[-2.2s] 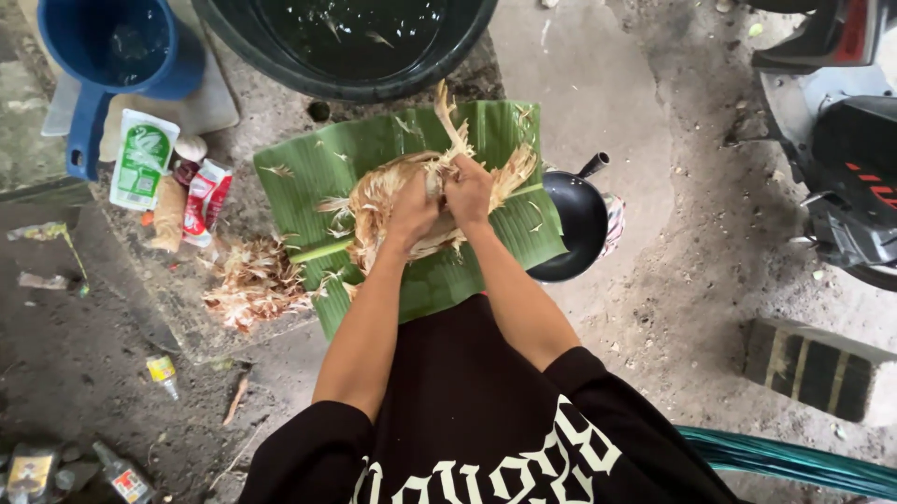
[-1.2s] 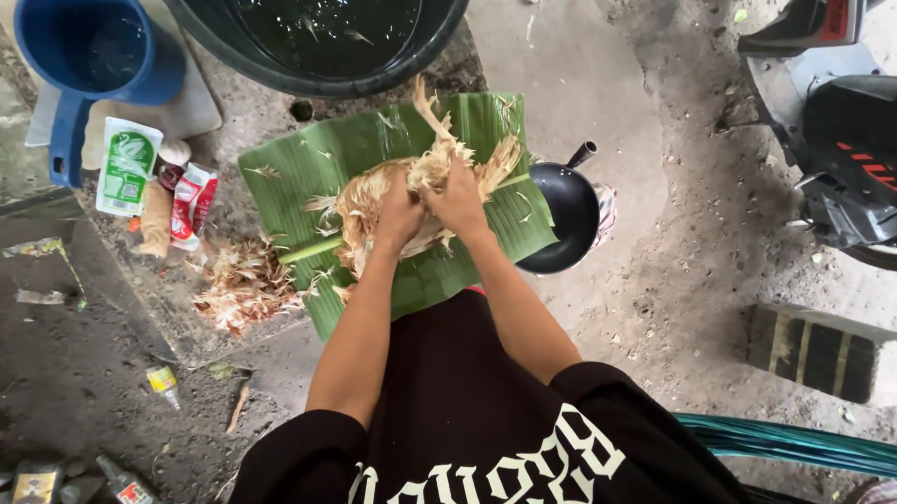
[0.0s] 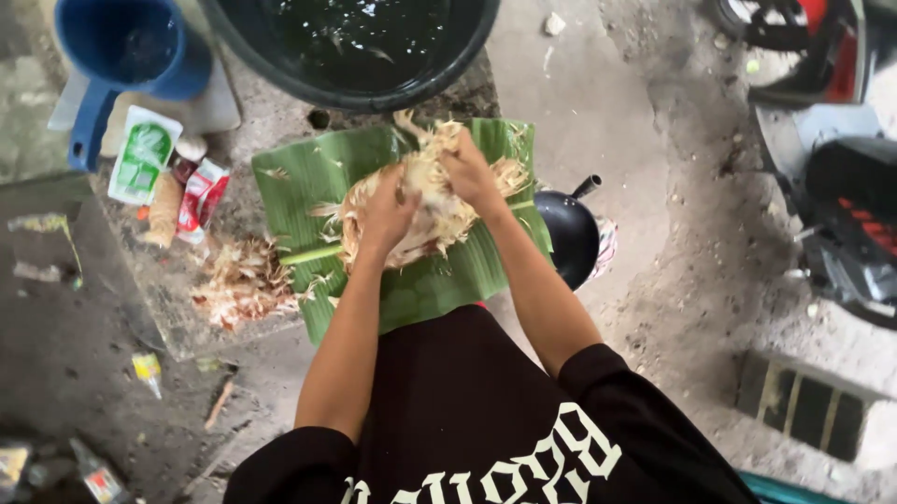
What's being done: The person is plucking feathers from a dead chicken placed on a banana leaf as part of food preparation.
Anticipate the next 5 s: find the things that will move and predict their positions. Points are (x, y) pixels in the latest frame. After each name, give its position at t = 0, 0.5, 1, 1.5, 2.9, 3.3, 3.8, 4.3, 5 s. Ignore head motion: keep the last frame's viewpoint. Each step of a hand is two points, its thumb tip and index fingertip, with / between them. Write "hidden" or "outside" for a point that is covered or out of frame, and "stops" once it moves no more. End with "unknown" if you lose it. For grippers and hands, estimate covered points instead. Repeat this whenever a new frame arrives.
clump of plucked feathers: (245, 281) (245, 281) (252, 269) (256, 262) (236, 278) (244, 274) (248, 281) stops
left hand: (419, 193)/(407, 165) (328, 236)/(330, 223) (238, 289)/(241, 286) (246, 279)/(242, 274) (222, 306)/(203, 298) (233, 296)/(207, 275) (364, 272)/(357, 250) (428, 263)/(420, 235) (432, 240)/(429, 224)
right hand: (444, 150)/(444, 135) (340, 243)/(315, 227) (264, 296)/(249, 281) (245, 276)/(248, 272) (235, 301)/(229, 287) (248, 296)/(230, 265) (408, 257)/(419, 242) (444, 242)/(444, 240) (460, 238)/(463, 228)

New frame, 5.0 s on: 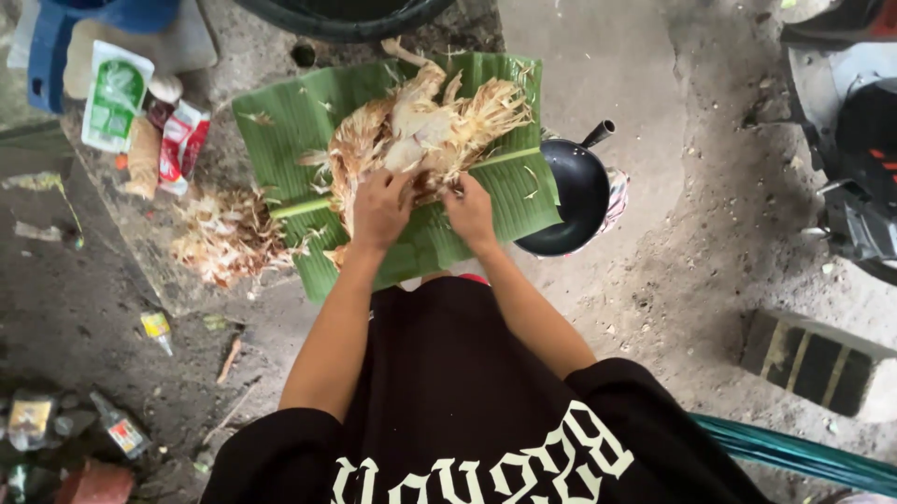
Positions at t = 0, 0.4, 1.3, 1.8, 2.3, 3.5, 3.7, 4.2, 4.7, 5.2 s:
partly plucked chicken: (406, 144) (398, 150) (379, 145) (381, 138) (396, 146) (408, 141) (402, 136) (408, 136) (409, 137) (398, 143)
left hand: (411, 192)/(407, 175) (405, 197)/(401, 148) (384, 184)/(388, 136) (403, 194)/(372, 121) (379, 188)/(376, 125) (393, 187)/(383, 118) (432, 184)/(389, 115) (429, 181)/(394, 125) (430, 183)/(396, 128) (430, 183)/(408, 133)
right hand: (443, 190)/(446, 178) (416, 197)/(418, 189) (397, 179)/(429, 172) (412, 190)/(413, 186) (492, 154)/(493, 152) (464, 155)/(459, 139) (438, 166)/(451, 145) (466, 137)/(465, 130) (496, 111)/(498, 98) (441, 138)/(449, 133)

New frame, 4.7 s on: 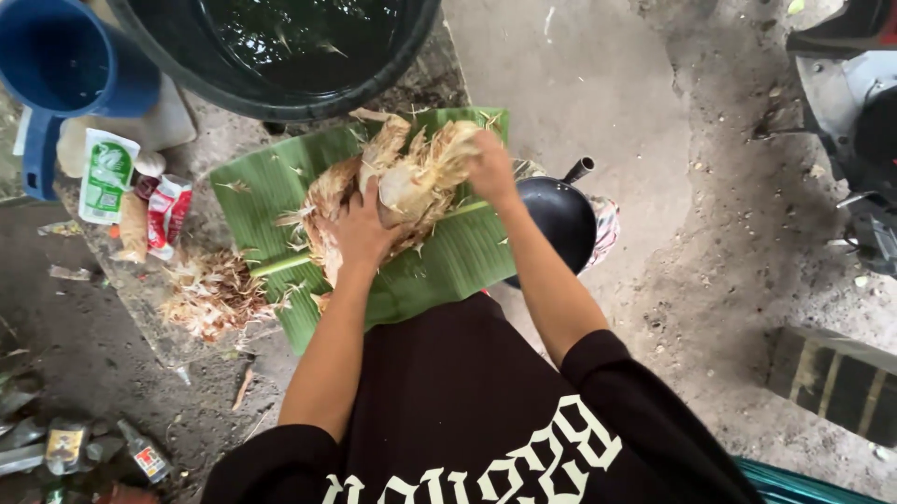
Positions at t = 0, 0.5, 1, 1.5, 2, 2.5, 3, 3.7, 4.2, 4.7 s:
partly plucked chicken: (381, 193) (372, 199) (370, 206) (375, 205) (357, 206) (359, 205) (369, 206) (328, 207) (307, 215) (306, 212)
left hand: (410, 229)/(372, 179) (411, 229)/(384, 183) (414, 237)/(390, 195) (412, 235)/(390, 198) (399, 231)/(381, 189) (406, 236)/(392, 182) (425, 231)/(404, 207) (390, 184)/(384, 188) (368, 190)/(373, 194) (381, 186)/(368, 186)
right hand: (473, 151)/(473, 139) (420, 181)/(428, 174) (405, 184)/(415, 174) (440, 158)/(447, 153) (431, 190)/(435, 186) (428, 202)/(438, 195) (452, 213)/(454, 207) (404, 236)/(414, 235) (382, 231)/(395, 213) (372, 237)/(390, 247)

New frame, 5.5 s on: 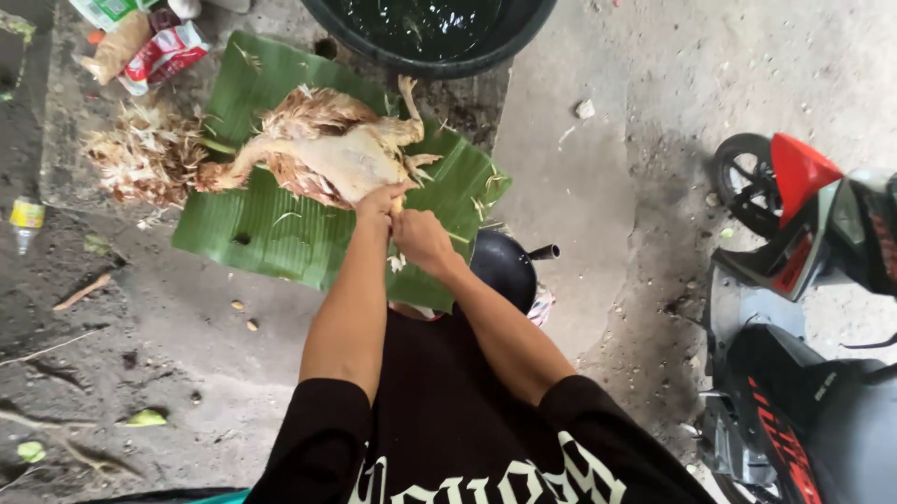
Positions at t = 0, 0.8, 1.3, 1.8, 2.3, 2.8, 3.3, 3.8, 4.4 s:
left hand: (407, 179)/(401, 182) (412, 184)/(410, 186) (412, 190)/(414, 191) (392, 205)/(392, 198) (391, 212)/(390, 223) (387, 216)/(386, 223) (368, 211)/(364, 208) (375, 212)/(367, 215) (385, 220)/(381, 220)
right hand: (394, 211)/(401, 230) (397, 219)/(404, 236) (397, 227)/(405, 242) (442, 191)/(442, 184) (403, 217)/(402, 228) (397, 210)/(405, 210) (404, 218)/(397, 212) (408, 209)/(410, 203) (401, 202)/(394, 211)

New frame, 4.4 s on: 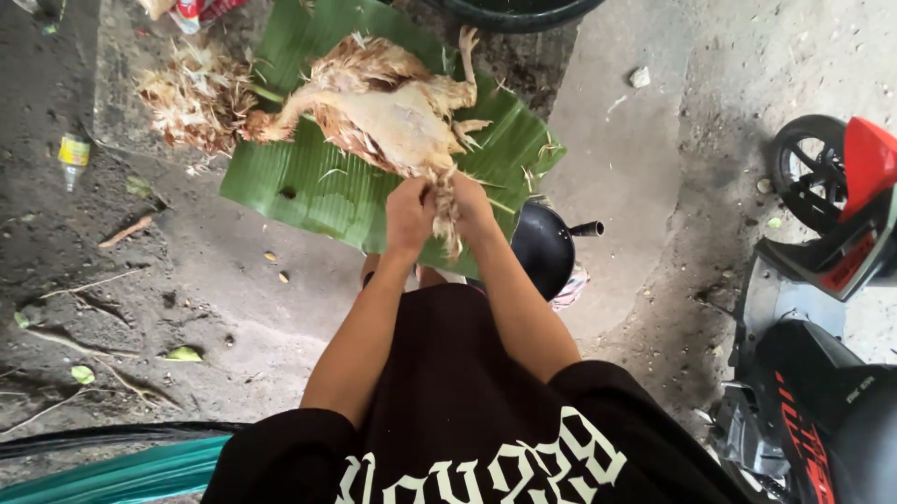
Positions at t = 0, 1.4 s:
left hand: (432, 189)/(427, 189) (432, 145)/(423, 151)
right hand: (444, 171)/(435, 179) (475, 193)/(475, 198)

